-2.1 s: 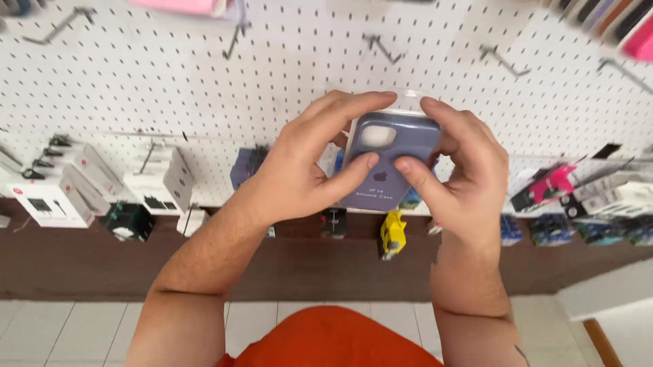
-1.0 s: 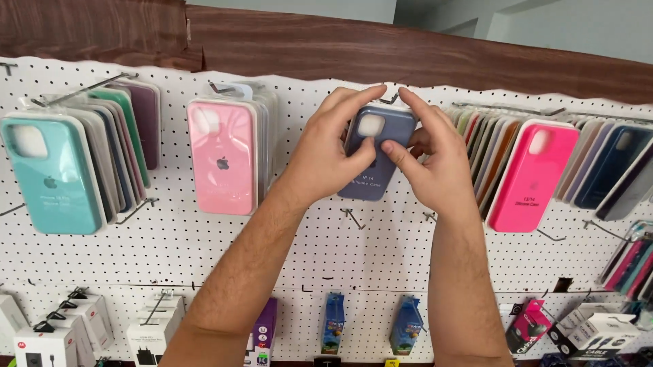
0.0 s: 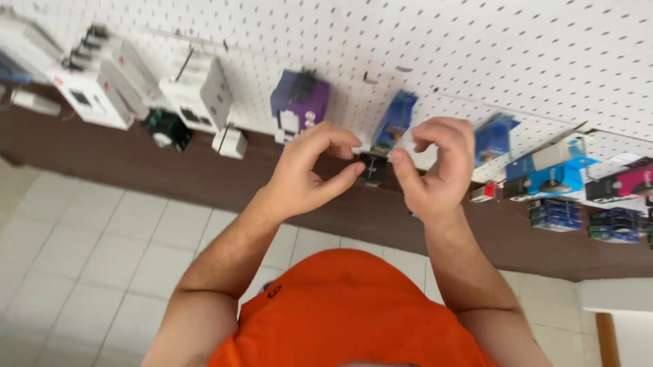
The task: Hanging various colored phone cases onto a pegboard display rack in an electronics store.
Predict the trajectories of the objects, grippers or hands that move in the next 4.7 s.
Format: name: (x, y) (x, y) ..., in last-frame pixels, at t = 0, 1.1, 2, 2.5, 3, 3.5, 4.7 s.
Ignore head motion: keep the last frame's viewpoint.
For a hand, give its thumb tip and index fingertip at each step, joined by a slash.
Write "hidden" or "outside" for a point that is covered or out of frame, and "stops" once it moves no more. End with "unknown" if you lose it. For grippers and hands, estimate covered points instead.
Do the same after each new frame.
left hand: (360, 166)/(359, 148) outside outside outside outside outside outside
right hand: (394, 149)/(416, 130) outside outside outside outside outside outside/(162, 359)

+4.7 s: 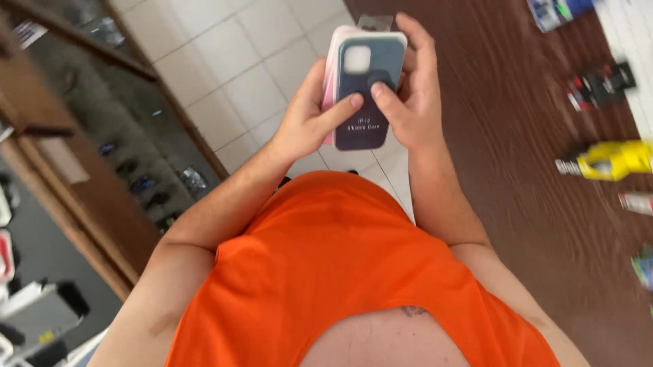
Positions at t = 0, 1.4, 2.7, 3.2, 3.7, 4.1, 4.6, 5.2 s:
dark teal phone case: (366, 92) outside hidden hidden hidden hidden hidden hidden
light pink phone case: (330, 87) outside hidden hidden hidden hidden outside outside
left hand: (356, 96)/(351, 68) outside unknown
right hand: (372, 83)/(400, 21) outside unknown

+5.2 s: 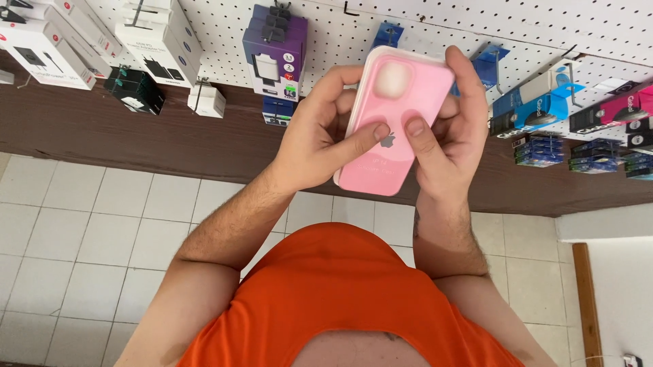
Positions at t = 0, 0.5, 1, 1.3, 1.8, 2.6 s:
light pink phone case: (393, 122) (408, 95) outside hidden hidden hidden
left hand: (384, 130)/(378, 80) (400, 88)/outside unknown
right hand: (413, 117)/(455, 56) (422, 90)/(474, 26) unknown

